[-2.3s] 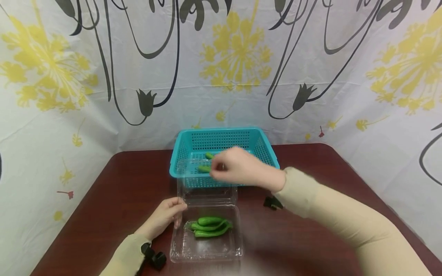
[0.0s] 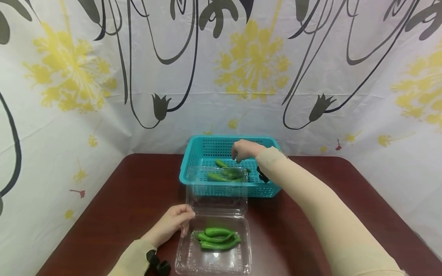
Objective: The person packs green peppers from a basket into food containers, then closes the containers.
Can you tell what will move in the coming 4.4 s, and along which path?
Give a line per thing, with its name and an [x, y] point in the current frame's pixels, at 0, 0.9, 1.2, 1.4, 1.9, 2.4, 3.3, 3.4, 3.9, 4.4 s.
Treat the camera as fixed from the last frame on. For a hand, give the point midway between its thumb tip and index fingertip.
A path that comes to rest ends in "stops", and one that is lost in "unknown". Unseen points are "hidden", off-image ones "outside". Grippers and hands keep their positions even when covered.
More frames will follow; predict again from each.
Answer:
thick green pepper: [233, 172] [233, 172] [233, 172] [233, 172] [234, 172] [237, 170] [243, 165] [243, 164] [246, 163] [253, 163]
right hand: [238, 162] [240, 174] [240, 176] [240, 176] [240, 174] [244, 169] [245, 167] [247, 166] [251, 161] [256, 162]

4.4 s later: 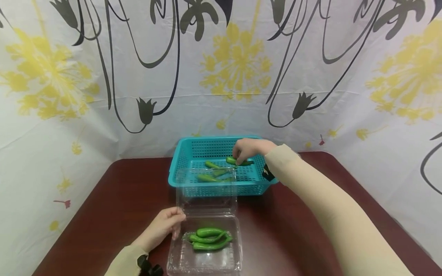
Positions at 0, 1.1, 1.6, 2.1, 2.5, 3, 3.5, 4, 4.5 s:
thick green pepper: [238, 162] [247, 160] [239, 164] [225, 174] [216, 186] [206, 212] [204, 237] [204, 248] [205, 253]
right hand: [242, 161] [249, 162] [243, 166] [228, 177] [221, 188] [210, 215] [207, 238] [209, 251] [212, 256]

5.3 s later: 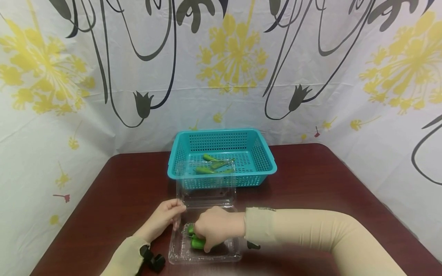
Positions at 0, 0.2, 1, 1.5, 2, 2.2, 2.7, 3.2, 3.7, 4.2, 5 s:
right hand: [213, 245] [213, 244] [212, 246] [213, 244] [207, 202] [211, 167] [224, 136] [221, 145] [217, 149] [215, 153] [212, 157]

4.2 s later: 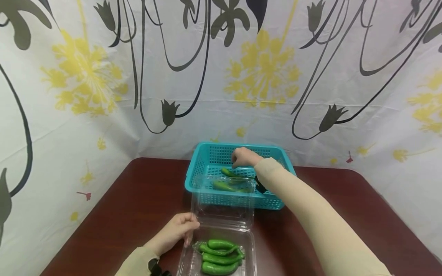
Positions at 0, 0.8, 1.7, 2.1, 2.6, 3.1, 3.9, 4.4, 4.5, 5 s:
green pepper: [230, 173] [230, 173] [231, 174] [232, 174] [234, 173] [239, 167] [250, 159] [259, 162] [261, 163] [267, 170]
right hand: [235, 166] [232, 170] [230, 172] [230, 172] [234, 171] [238, 166] [249, 157] [257, 160] [258, 161] [264, 166]

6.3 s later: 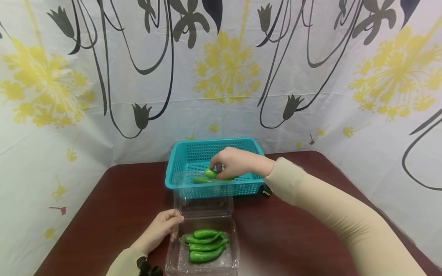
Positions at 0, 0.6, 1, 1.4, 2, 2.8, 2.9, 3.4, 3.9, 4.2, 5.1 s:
green pepper: [218, 176] [207, 200] [202, 224] [201, 242] [203, 256] [203, 258] [203, 256] [203, 249] [204, 244] stops
clear plastic clamshell container: [203, 234] [203, 234] [203, 234] [203, 234] [203, 234] [203, 234] [202, 232] [199, 224] [198, 220] stops
left hand: [186, 221] [187, 221] [186, 221] [187, 220] [187, 221] [186, 220] [185, 219] [183, 213] [182, 208] stops
right hand: [217, 175] [208, 201] [206, 224] [206, 240] [205, 256] [207, 258] [208, 257] [209, 247] [209, 242] [205, 225] [216, 144]

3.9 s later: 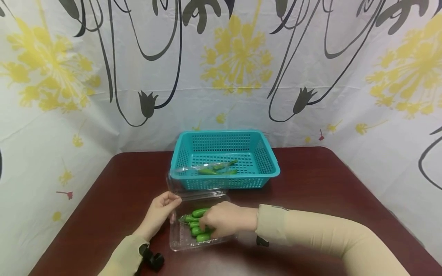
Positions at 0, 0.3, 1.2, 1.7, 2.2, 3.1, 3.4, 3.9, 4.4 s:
right hand: [212, 235] [209, 218] [223, 137] [222, 153] [220, 156] [219, 163] stops

